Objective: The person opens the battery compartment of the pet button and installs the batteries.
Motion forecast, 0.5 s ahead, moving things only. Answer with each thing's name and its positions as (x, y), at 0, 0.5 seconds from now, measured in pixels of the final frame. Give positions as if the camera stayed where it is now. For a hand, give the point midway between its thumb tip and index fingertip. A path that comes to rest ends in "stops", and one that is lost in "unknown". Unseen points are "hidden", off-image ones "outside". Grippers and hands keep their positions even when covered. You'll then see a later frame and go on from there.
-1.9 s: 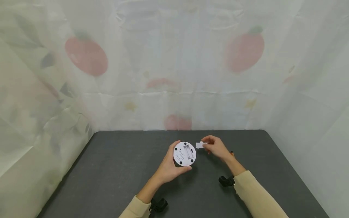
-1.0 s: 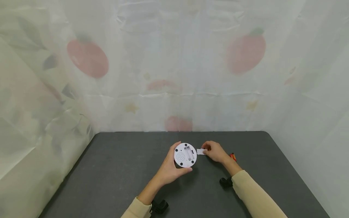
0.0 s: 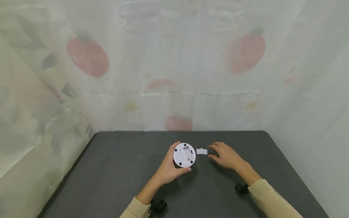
right hand: (206, 153) (215, 155)

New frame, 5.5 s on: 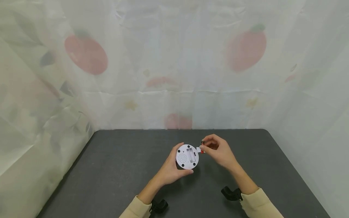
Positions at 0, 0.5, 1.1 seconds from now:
orange and black battery: (203, 147) (194, 149) (191, 154)
right hand: (198, 146) (190, 147) (186, 153)

